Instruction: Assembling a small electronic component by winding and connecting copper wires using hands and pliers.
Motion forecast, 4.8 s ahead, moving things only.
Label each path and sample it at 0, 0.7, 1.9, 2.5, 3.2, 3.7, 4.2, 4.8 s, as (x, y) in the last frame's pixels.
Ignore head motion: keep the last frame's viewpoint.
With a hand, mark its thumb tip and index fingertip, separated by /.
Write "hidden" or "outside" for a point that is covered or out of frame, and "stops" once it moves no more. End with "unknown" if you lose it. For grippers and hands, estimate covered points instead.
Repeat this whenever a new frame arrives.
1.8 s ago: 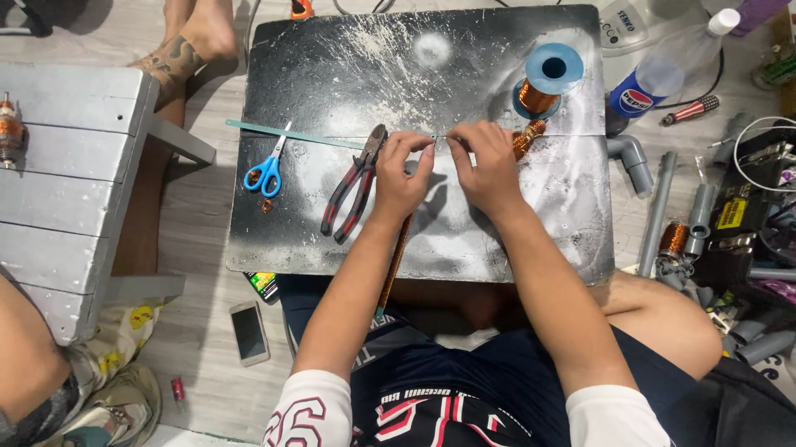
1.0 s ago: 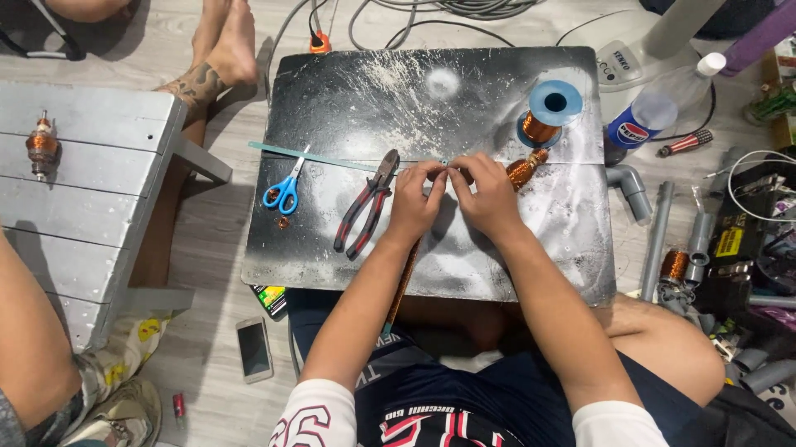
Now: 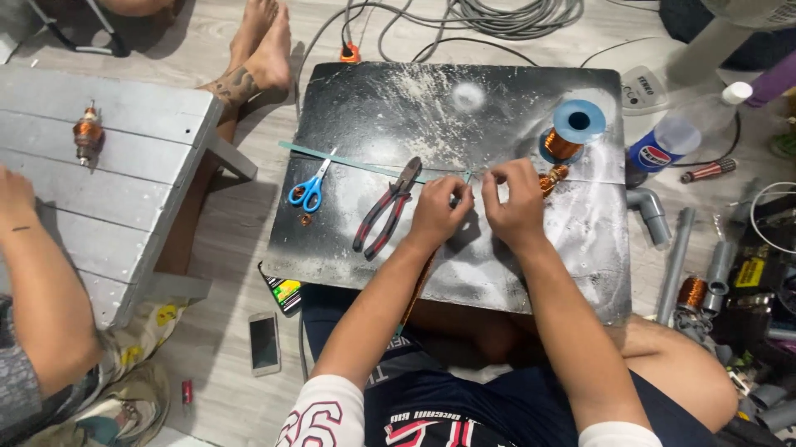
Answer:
thin copper wire strand: (481, 173) (470, 175) (475, 170) (474, 175) (465, 180) stops
right hand: (487, 174)/(487, 176) (470, 182)/(469, 177) (474, 175)/(477, 171) (474, 184)/(475, 177) (469, 184)/(463, 188) (470, 184)/(466, 182) stops

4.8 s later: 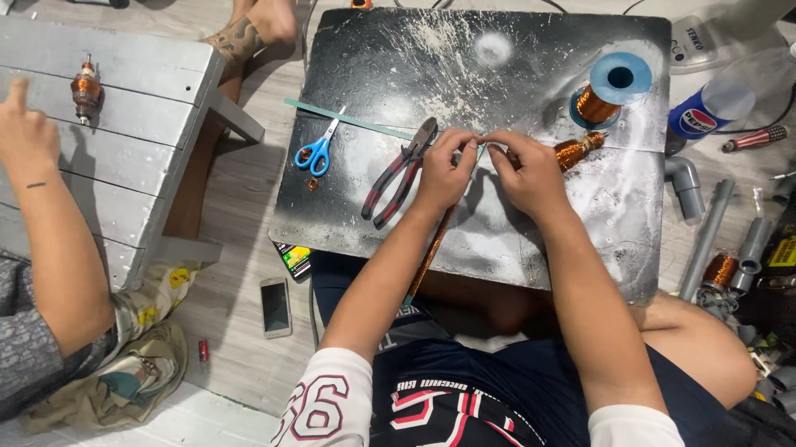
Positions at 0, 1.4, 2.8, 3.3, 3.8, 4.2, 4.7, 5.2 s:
thin copper wire strand: (485, 139) (487, 142) (483, 140) (484, 143) (486, 135) (503, 122) stops
left hand: (474, 140)/(482, 141) (483, 149)/(481, 149) (480, 146)/(481, 145) (482, 151)/(477, 151) (483, 143)/(478, 143) (472, 142)/(469, 130) (465, 140)/(463, 131) (446, 127)/(444, 115)
right hand: (487, 150)/(482, 141) (488, 144)/(491, 144) (484, 151)/(482, 143) (487, 150)/(483, 146) (490, 141)/(485, 139) (508, 130)/(499, 112) (512, 130)/(504, 128) (512, 130)/(504, 127)

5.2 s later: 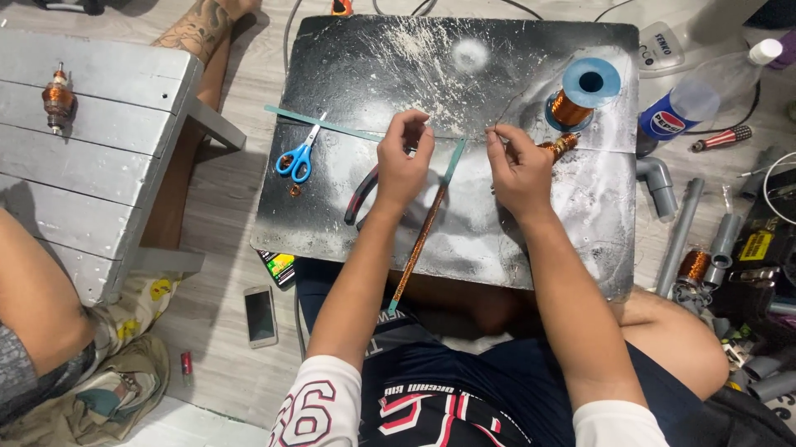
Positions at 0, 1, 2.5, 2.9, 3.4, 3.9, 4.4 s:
teal hacksaw blade wrapped in copper wire: (427, 226) (425, 171) (357, 154) stops
thin copper wire strand: (490, 127) (487, 133) (476, 140) (485, 140) (475, 139) (476, 139) (488, 140)
left hand: (430, 132)/(427, 120) (421, 178)/(424, 168) (478, 144)/(477, 137) (473, 147)/(474, 148) (466, 146)/(469, 149) (476, 151)/(476, 149) (486, 153)/(487, 148)
right hand: (493, 134)/(485, 132) (491, 141)/(484, 134) (479, 144)/(474, 147) (501, 132)/(491, 136) (488, 139)/(478, 140) (485, 138)/(472, 133) (493, 142)/(494, 138)

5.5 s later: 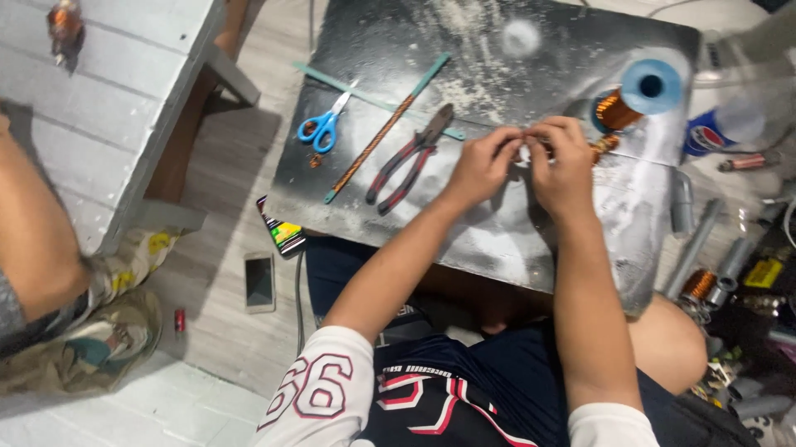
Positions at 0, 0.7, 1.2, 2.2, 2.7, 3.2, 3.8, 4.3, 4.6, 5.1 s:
left hand: (518, 142)/(526, 140) (522, 139)/(523, 142) (519, 146)/(525, 146) (519, 141)/(527, 137) (515, 145)/(515, 143) (501, 138)/(504, 136) (505, 137)/(509, 137) (516, 140)/(517, 143) (518, 150)/(518, 147) (516, 143)/(517, 142)
right hand: (531, 137)/(526, 135) (533, 140)/(532, 139) (528, 146)/(531, 144) (531, 143)/(536, 140) (532, 145)/(539, 143) (536, 144)/(539, 145) (536, 127)/(534, 127) (522, 133)/(527, 137) (538, 127)/(539, 132) (531, 139)/(533, 143)

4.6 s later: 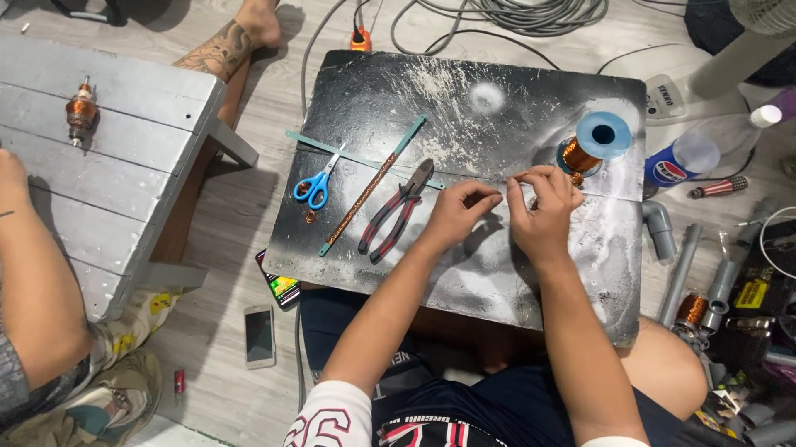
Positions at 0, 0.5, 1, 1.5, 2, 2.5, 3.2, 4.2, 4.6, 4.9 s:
thin copper wire strand: (504, 184) (502, 183) (507, 186) (500, 181) (498, 179) (503, 181) (496, 181) (486, 189) stops
left hand: (497, 197)/(497, 195) (494, 191)/(495, 190) (487, 192)/(490, 198) (484, 187)/(491, 181) (484, 189)/(484, 193) (446, 169)/(455, 175) (476, 180)/(466, 165) (479, 185)/(470, 168) (474, 182)/(472, 169) (476, 184)/(475, 176)
right hand: (511, 177)/(513, 181) (506, 187)/(509, 190) (517, 184)/(522, 189) (504, 192)/(510, 200) (511, 178)/(510, 184) (540, 172)/(528, 180) (492, 186)/(515, 171) (485, 202)/(490, 196) (489, 197)/(488, 192) (496, 189)/(494, 191)

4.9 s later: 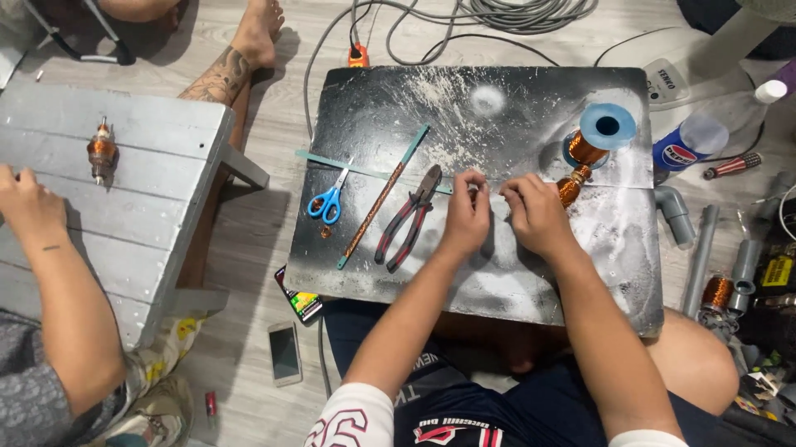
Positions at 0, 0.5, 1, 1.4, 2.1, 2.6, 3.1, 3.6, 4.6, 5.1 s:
thin copper wire strand: (494, 191) (484, 189) (489, 188) (496, 187) (507, 181) (508, 182) (512, 182) (516, 183) hidden hidden
left hand: (483, 187)/(482, 180) (473, 197)/(468, 171) (471, 187)/(479, 186) (473, 186)/(463, 172) (502, 181)/(512, 180) (503, 183)/(512, 181) (511, 186)/(517, 183) (512, 196)/(522, 186) (503, 192)/(513, 183) (504, 238)/(491, 224)
right hand: (503, 190)/(501, 192) (503, 196)/(494, 197) (497, 198)/(500, 203) (499, 186)/(514, 205) (500, 187)/(509, 199) (500, 187)/(509, 196) (505, 183)/(514, 197) stops

